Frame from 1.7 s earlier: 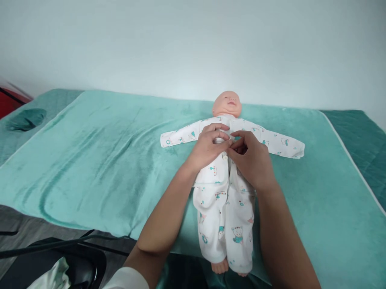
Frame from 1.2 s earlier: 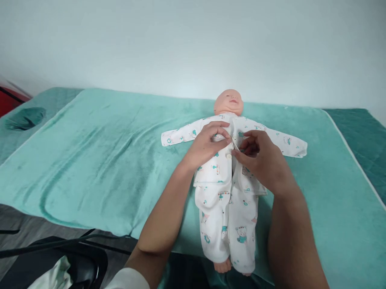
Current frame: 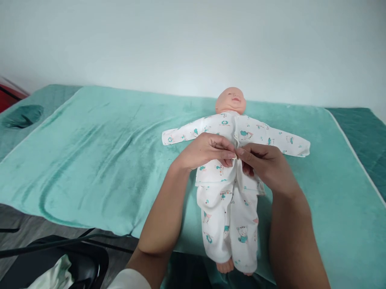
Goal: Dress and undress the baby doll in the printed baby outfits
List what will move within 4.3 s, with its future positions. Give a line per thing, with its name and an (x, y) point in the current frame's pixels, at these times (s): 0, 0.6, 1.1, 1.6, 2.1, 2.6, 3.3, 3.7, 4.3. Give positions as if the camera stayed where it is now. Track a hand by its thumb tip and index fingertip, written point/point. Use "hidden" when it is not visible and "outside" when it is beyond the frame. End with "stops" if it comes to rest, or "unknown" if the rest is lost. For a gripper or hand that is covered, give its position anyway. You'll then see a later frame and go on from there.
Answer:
white printed baby pants: (229, 219) (229, 219) (229, 219) (229, 219) (229, 219) (232, 220) (229, 205) (226, 209) (228, 197)
left hand: (241, 157)/(236, 156) (245, 157)/(232, 158) (235, 160)/(233, 157) (231, 165)/(231, 159) (218, 135)/(220, 136) (206, 218)/(209, 216) (212, 259)/(215, 261) (189, 260)/(189, 262) (217, 259)/(222, 251)
right hand: (237, 148)/(242, 166) (241, 142)/(240, 157) (239, 142)/(241, 157) (236, 145)/(239, 161) (254, 139)/(250, 133) (247, 219)/(239, 209) (229, 251)/(225, 244) (225, 282)/(216, 275) (243, 267)/(237, 253)

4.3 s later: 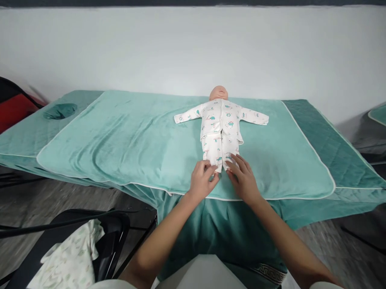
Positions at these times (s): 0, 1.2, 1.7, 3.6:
right hand: (230, 171)/(225, 162) (237, 119)/(235, 123) (236, 111)/(234, 115) (247, 125)/(257, 116)

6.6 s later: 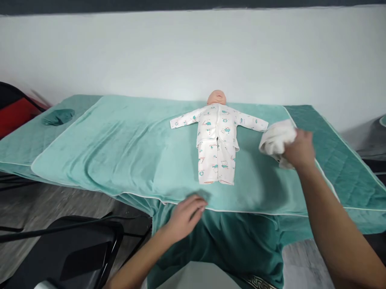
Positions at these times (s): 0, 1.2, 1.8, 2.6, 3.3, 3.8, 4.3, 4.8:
left hand: (200, 204)/(206, 202) (213, 107)/(220, 104) (214, 107)/(218, 105) (214, 108)/(221, 106) (214, 117)/(218, 113) stops
right hand: (276, 144)/(284, 135) (221, 107)/(219, 104) (221, 107)/(220, 104) (222, 108)/(220, 103) (221, 115)/(218, 114) (221, 114)/(217, 115) (221, 116)/(223, 114) (222, 117)/(219, 115)

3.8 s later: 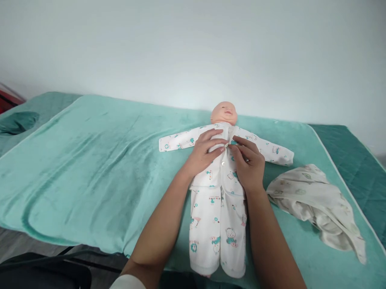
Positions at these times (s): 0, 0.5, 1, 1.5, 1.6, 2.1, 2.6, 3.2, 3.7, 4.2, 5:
left hand: (225, 148)/(229, 144) (225, 151)/(233, 146) (225, 153)/(230, 147) (226, 164)/(224, 165) (225, 165)/(222, 166) (223, 164)/(221, 167) (222, 164)/(223, 167) (227, 165)/(223, 165) (193, 133)/(194, 131) (192, 133)/(192, 136) (197, 133)/(201, 128)
right hand: (234, 148)/(228, 147) (233, 148)/(236, 145) (234, 150)/(230, 146) (237, 147)/(237, 150) (231, 151)/(232, 156) (226, 162)/(225, 165) (225, 164)/(223, 166) (256, 144)/(253, 145) (242, 143)/(244, 140) (266, 139)/(268, 138) (252, 135)/(241, 131)

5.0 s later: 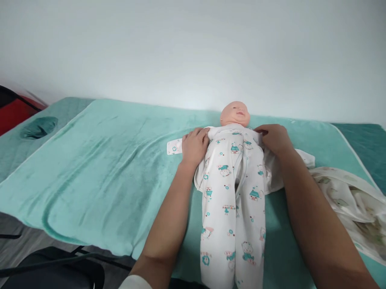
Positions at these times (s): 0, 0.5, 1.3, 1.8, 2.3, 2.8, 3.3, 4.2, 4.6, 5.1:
baby doll: (234, 173) (234, 173) (238, 173) (244, 174) (242, 175) (237, 173) (237, 173) (231, 172) (226, 169) (224, 167)
white printed baby shirt: (235, 156) (235, 155) (204, 160) (202, 163) (201, 165) (200, 162) (271, 163) (273, 172) (272, 170) (272, 168)
left hand: (206, 135)/(210, 129) (197, 136)/(204, 132) (192, 138)/(199, 133) (189, 138)/(196, 134) (187, 141)/(189, 136) (188, 141)/(190, 135) (194, 145)/(197, 129) (267, 144)/(265, 144) (269, 144)/(266, 145) (261, 143)/(266, 137)
right hand: (266, 137)/(254, 132) (266, 130)/(258, 124) (214, 142)/(210, 135) (211, 136)/(208, 135) (206, 138)/(203, 137) (258, 131)/(255, 124) (276, 143)/(271, 135) (274, 143)/(269, 141) (275, 142)/(271, 143) (282, 142)/(275, 142)

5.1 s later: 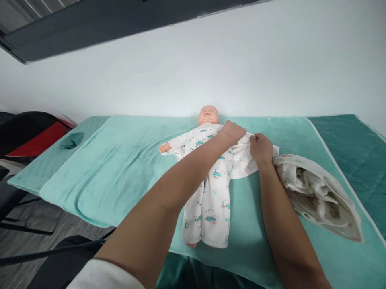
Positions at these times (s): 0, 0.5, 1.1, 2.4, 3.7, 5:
white printed baby pants: (208, 189) (208, 189) (208, 189) (205, 193) (206, 202) (207, 193)
left hand: (235, 139)/(240, 134) (225, 129)/(232, 126) (238, 137)/(241, 133) (201, 147)/(202, 148) (194, 168)/(190, 171) (195, 159)/(191, 157)
right hand: (253, 137)/(250, 139) (256, 140)/(253, 138) (255, 140)/(253, 127) (206, 156)/(212, 139) (217, 165)/(230, 167) (215, 164)/(225, 163)

